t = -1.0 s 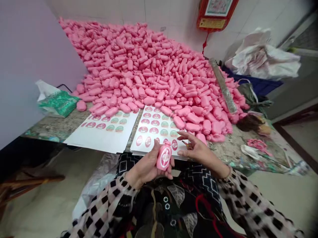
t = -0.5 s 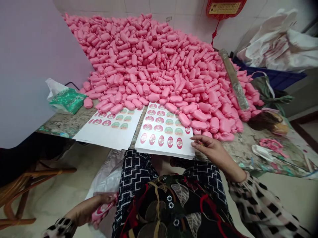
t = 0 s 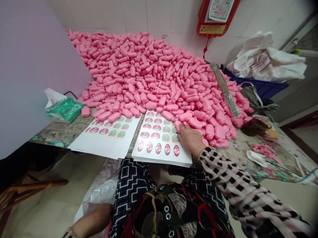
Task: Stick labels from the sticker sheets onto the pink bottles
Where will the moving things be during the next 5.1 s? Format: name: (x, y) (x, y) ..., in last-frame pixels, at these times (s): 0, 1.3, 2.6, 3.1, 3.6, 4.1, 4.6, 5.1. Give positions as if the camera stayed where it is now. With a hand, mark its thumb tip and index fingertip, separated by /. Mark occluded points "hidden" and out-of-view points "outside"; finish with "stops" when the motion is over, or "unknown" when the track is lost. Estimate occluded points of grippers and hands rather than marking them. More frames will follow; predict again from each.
pink bottle: (179, 126) (175, 167) (164, 160) (166, 158) (166, 158) (153, 168) (107, 209) hidden
pink bottle: (204, 141) (204, 141) (204, 141) (204, 141) (204, 141) (204, 141) (203, 144) (199, 145)
oval pink sticker: (176, 151) (176, 151) (180, 143) (168, 157) (167, 157) (154, 167) hidden hidden
right hand: (179, 134)/(181, 126) (184, 148)/(184, 150) (184, 142)/(188, 145) (172, 155)/(177, 156) (172, 155)/(176, 157) (182, 157)/(184, 154) (203, 147)/(208, 142) (198, 151)/(200, 140)

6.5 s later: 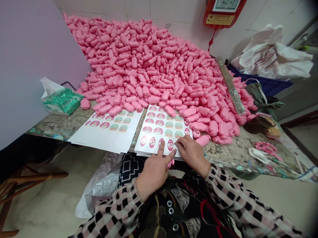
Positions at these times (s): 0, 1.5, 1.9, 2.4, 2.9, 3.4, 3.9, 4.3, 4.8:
pink bottle: (171, 163) (159, 158) (164, 156) (165, 156) (165, 165) (115, 197) hidden hidden hidden
pink bottle: (203, 140) (203, 140) (203, 140) (203, 140) (203, 140) (200, 143) (197, 141) (157, 151) (154, 166)
oval pink sticker: (170, 145) (178, 135) (166, 155) (166, 156) (165, 165) hidden hidden hidden hidden
left hand: (167, 165)/(175, 151) (168, 158)/(169, 147) (158, 140)/(171, 146) (161, 142)/(172, 148) (176, 176)/(172, 159) (119, 190)/(119, 195) (123, 191)/(121, 202) (153, 149)/(167, 149) (155, 157)/(165, 159)
right hand: (178, 143)/(178, 145) (181, 135)/(184, 138) (171, 155)/(175, 155) (171, 153)/(174, 156) (166, 159)/(173, 156) (201, 147)/(194, 140) (197, 149)/(196, 138) (164, 158)/(158, 148) (159, 181)/(151, 173)

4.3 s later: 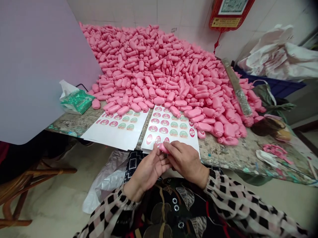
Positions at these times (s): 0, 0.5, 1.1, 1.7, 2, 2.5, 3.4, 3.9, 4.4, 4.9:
pink bottle: (163, 147) (161, 161) (165, 153) (167, 158) (167, 158) (160, 155) (167, 150) (166, 152) (165, 163) (119, 197)
oval pink sticker: (166, 142) (166, 142) (166, 142) (166, 142) (167, 142) (172, 132) (167, 151) (166, 152) (162, 164) hidden
left hand: (159, 146)/(172, 147) (161, 154)/(170, 157) (166, 156)/(168, 145) (166, 159)/(172, 146) (166, 159)/(173, 145) (166, 157)/(167, 146) (161, 138)/(175, 147) (168, 143)/(172, 147) (163, 152)/(169, 159) (120, 203)/(119, 198)
right hand: (169, 155)/(163, 146) (164, 177)/(157, 168) (174, 140)/(175, 142) (173, 142)/(173, 145) (170, 141)/(173, 144) (176, 132)/(179, 135) (171, 150)/(175, 152) (173, 149)/(175, 148) (167, 154)/(169, 152) (205, 129)/(203, 125)

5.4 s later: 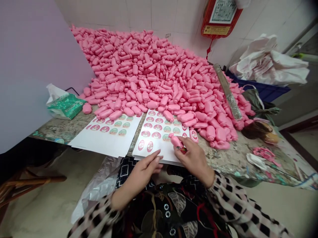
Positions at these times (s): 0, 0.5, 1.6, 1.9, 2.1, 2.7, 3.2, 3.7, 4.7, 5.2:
pink bottle: (176, 141) (171, 145) (183, 146) (183, 147) (184, 147) (180, 141) (174, 142) (177, 145) (169, 161) (168, 153)
oval pink sticker: (185, 137) (185, 137) (185, 137) (185, 137) (184, 136) (188, 130) (176, 142) (177, 146) (169, 161) (168, 153)
left hand: (160, 160)/(162, 155) (177, 141)/(175, 139) (185, 154)/(188, 144) (185, 154)/(188, 144) (185, 154)/(188, 145) (188, 144)/(187, 140) (171, 129)/(177, 135) (178, 135)/(181, 139) (177, 155)/(176, 154) (177, 149)/(173, 146)
right hand: (178, 148)/(177, 138) (189, 143)/(185, 139) (191, 136)/(190, 138) (189, 135)/(191, 139) (188, 134)/(191, 137) (193, 128)/(197, 132) (181, 142)/(184, 144) (182, 144)/(184, 148) (193, 138)/(195, 133) (195, 139)/(200, 133)

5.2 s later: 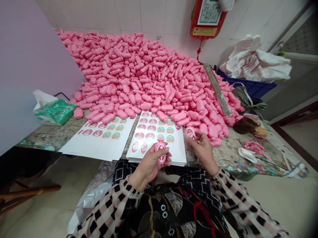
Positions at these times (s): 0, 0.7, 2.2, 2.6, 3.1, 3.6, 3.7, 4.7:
pink bottle: (191, 135) (169, 147) hidden hidden hidden hidden hidden hidden
pink bottle: (183, 122) (183, 122) (180, 121) (177, 128) (162, 152) (150, 159) (154, 156) (177, 134)
pink bottle: (179, 116) (179, 116) (179, 116) (179, 116) (179, 116) (168, 127) (156, 129) (150, 129)
oval pink sticker: (161, 153) (157, 149) hidden hidden hidden hidden hidden hidden
right hand: (188, 138)/(192, 132) (172, 153)/(172, 146) (184, 125)/(183, 121) (182, 133)/(180, 128) (186, 143)/(178, 136) (176, 131)/(171, 125) (164, 136)/(160, 129) (183, 124)/(183, 125)

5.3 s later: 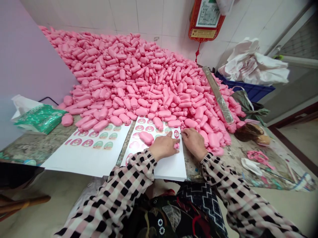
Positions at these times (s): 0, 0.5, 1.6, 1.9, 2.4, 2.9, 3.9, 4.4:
pink bottle: (176, 145) (176, 146) (175, 143) (162, 153) (163, 156) (164, 160) (119, 206) (95, 235)
oval pink sticker: (176, 134) (176, 134) (178, 129) (167, 151) (164, 155) (165, 158) (120, 205) hidden
left hand: (178, 152)/(179, 141) (179, 152)/(180, 142) (180, 147)/(179, 139) (156, 136)/(166, 143) (156, 140)/(169, 146) (161, 144)/(170, 146) (128, 196)/(130, 187) (98, 231)/(99, 235)
right hand: (183, 133)/(182, 134) (183, 134)/(182, 135) (182, 127)/(185, 130) (172, 151)/(175, 152) (169, 156)/(172, 159) (170, 157)/(172, 159) (166, 175)/(167, 168) (191, 140)/(190, 138)

